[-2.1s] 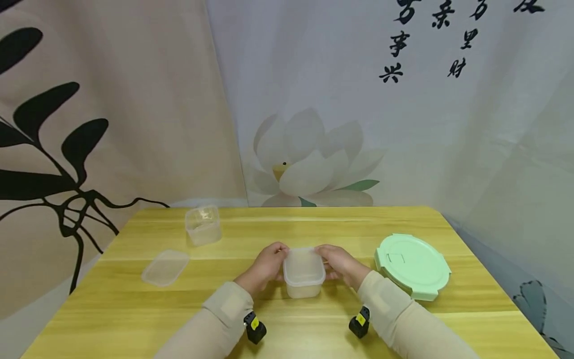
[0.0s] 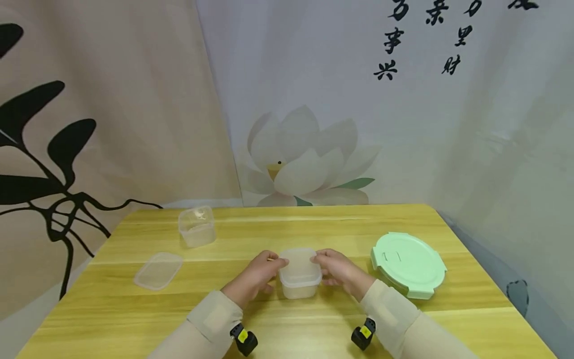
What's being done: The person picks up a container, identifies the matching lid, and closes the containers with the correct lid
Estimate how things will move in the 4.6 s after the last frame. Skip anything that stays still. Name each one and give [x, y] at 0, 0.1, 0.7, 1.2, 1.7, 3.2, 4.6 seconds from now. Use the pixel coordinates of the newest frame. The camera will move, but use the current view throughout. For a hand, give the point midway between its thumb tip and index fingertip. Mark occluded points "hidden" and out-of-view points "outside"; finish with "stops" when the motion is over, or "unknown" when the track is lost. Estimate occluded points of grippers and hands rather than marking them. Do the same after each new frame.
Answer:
clear square plastic container with lid: [300, 272] [300, 272] [299, 273] [300, 273] [304, 272] [321, 252] [322, 252]
left hand: [279, 258] [278, 261] [277, 274] [279, 276] [284, 274] [301, 254] [300, 253]
right hand: [307, 257] [308, 259] [315, 271] [311, 274] [315, 273] [330, 251] [334, 248]

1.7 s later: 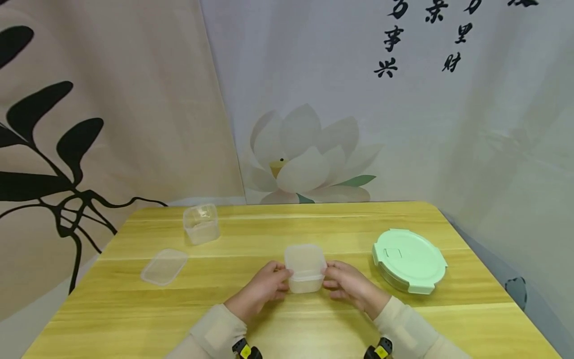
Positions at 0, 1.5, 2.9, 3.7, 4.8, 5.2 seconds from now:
clear square plastic container with lid: [305, 267] [322, 249] stops
left hand: [286, 270] [303, 250] [301, 249] [262, 249] [200, 233] [186, 228]
right hand: [316, 269] [331, 248] [335, 244] [337, 240] [317, 217] [295, 212]

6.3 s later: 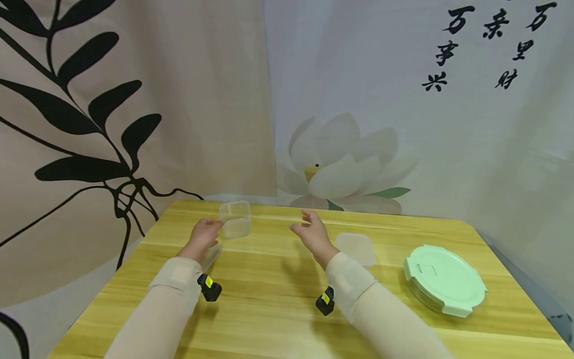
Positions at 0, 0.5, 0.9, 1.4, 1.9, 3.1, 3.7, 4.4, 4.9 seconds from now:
open clear square plastic container: [235, 219] [235, 219] [235, 219] [235, 219] [237, 221] [250, 226] [272, 233] [284, 240] [289, 247]
left hand: [213, 222] [212, 221] [216, 219] [218, 220] [220, 222] [229, 225] [250, 232] [263, 241] [267, 244]
right hand: [291, 217] [285, 219] [285, 219] [284, 221] [280, 223] [275, 229] [287, 232] [296, 238] [300, 246]

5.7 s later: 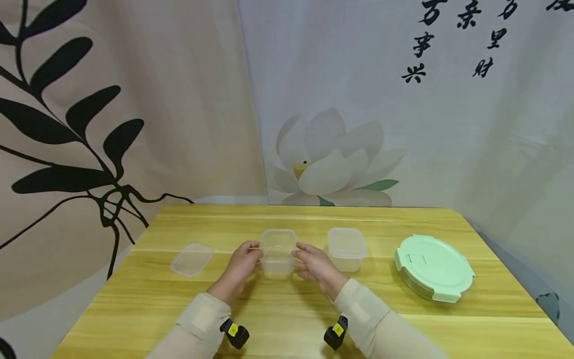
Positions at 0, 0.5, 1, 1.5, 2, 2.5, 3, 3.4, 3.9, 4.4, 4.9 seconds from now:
left hand: [256, 249] [259, 247] [259, 247] [259, 246] [259, 245] [260, 244] [261, 244] [260, 244] [255, 241] [243, 241] [226, 241]

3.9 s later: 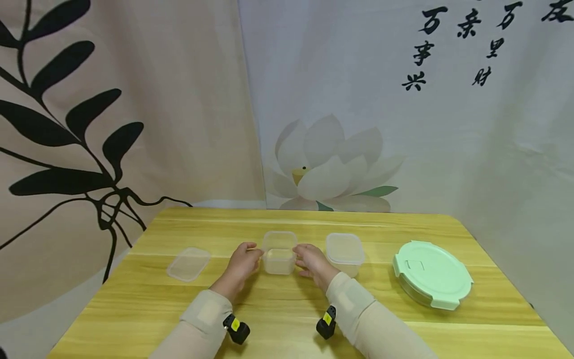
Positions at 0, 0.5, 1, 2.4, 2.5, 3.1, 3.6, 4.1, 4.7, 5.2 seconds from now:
left hand: [254, 247] [241, 247] [224, 246] [167, 254] [168, 256] [175, 263] [178, 265] [178, 266] [181, 263] [183, 264]

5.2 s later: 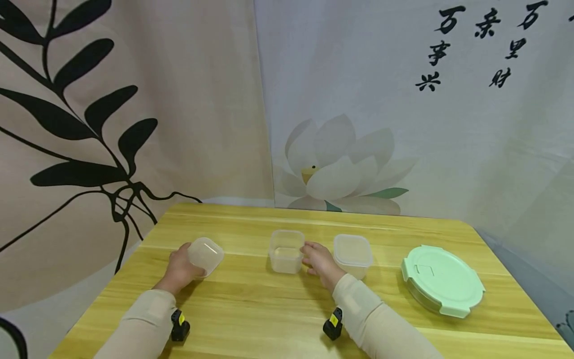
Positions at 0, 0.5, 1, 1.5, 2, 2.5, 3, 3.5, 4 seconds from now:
clear square plastic lid: [205, 257] [209, 258] [213, 258] [224, 249] [233, 244] [240, 241] [248, 239] [257, 237] [266, 236]
left hand: [193, 259] [195, 260] [199, 255] [211, 246] [219, 241] [226, 238] [234, 235] [243, 232] [252, 230]
right hand: [298, 245] [297, 246] [297, 247] [297, 248] [299, 245] [298, 246] [300, 244] [302, 238] [301, 232]

